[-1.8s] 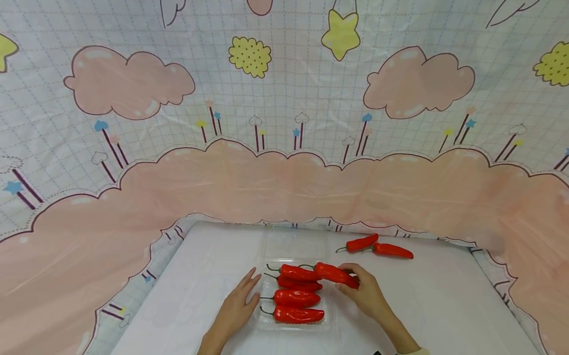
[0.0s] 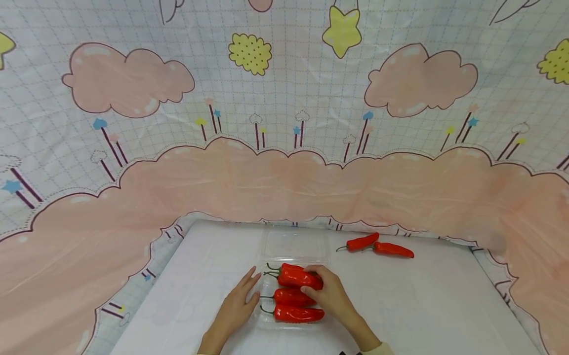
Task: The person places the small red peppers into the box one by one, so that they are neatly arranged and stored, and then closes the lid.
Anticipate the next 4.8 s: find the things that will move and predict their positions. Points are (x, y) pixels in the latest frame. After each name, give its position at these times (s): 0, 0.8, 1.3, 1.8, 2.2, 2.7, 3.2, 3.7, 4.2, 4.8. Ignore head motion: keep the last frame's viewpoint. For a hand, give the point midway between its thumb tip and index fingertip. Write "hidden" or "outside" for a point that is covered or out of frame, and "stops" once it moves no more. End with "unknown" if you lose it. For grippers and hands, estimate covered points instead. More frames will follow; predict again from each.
right hand: (297, 279) (293, 285) (294, 288) (296, 283) (301, 278) (313, 271) (325, 266) (338, 261) (348, 259) (355, 257)

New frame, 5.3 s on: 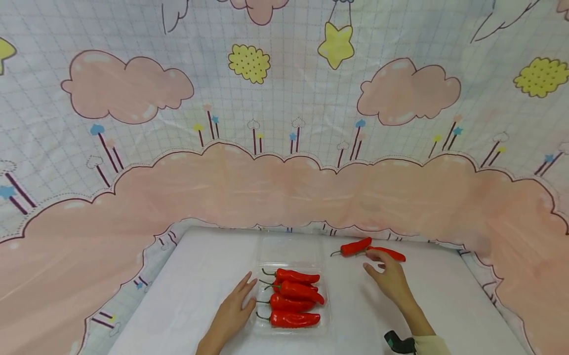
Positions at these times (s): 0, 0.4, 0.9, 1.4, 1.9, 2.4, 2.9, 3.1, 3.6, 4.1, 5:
small red pepper: (388, 252) (388, 252) (383, 252) (383, 252) (381, 252) (381, 252) (381, 256) (382, 256) (383, 256) (381, 255) (375, 256)
right hand: (359, 258) (371, 253) (376, 249) (374, 246) (372, 245) (371, 252) (372, 256) (373, 257) (374, 257) (370, 255) (364, 254)

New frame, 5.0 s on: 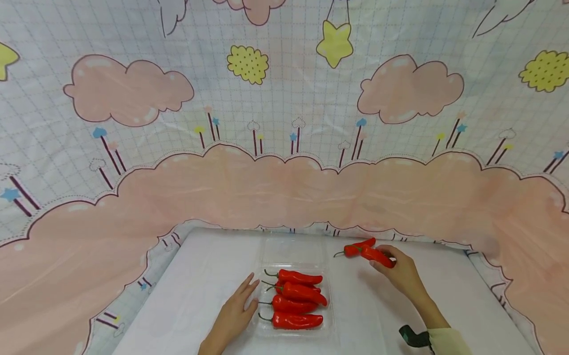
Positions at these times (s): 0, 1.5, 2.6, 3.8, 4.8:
small red pepper: (377, 256) (353, 259) (332, 277) (305, 290) (299, 304)
right hand: (367, 255) (344, 258) (321, 277) (298, 289) (288, 305)

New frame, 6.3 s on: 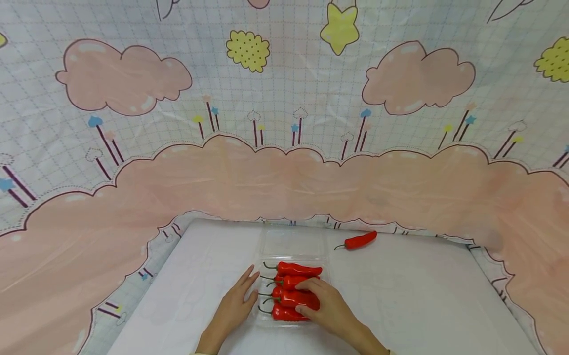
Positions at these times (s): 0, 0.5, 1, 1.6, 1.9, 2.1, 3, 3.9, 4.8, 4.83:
right hand: (290, 298) (301, 286) (316, 272) (331, 258) (337, 254) (340, 252) (351, 244) stops

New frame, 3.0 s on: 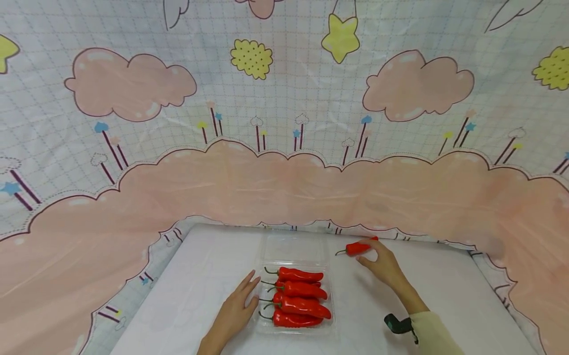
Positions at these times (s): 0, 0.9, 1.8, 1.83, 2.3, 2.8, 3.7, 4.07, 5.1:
small red pepper: (361, 247) (360, 247) (359, 249) (359, 249) (359, 252) (361, 254) (366, 257) (366, 259) (355, 263)
right hand: (352, 249) (353, 247) (351, 249) (351, 249) (353, 252) (355, 255) (360, 258) (360, 260) (348, 264)

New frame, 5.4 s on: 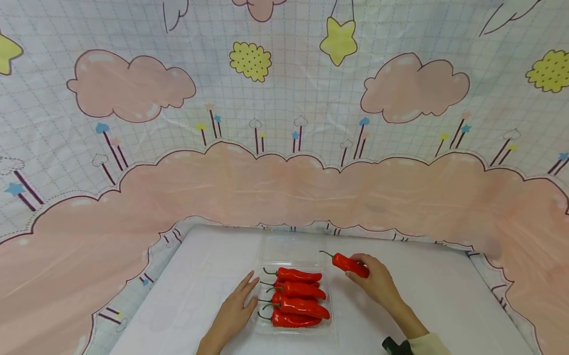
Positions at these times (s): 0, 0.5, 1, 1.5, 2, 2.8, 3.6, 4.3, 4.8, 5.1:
small red pepper: (350, 265) (345, 270) (341, 276) (334, 283) (330, 288) (316, 292) (306, 305) (301, 314) stops
right hand: (343, 266) (337, 271) (332, 276) (325, 284) (320, 289) (307, 293) (297, 306) (292, 314) stops

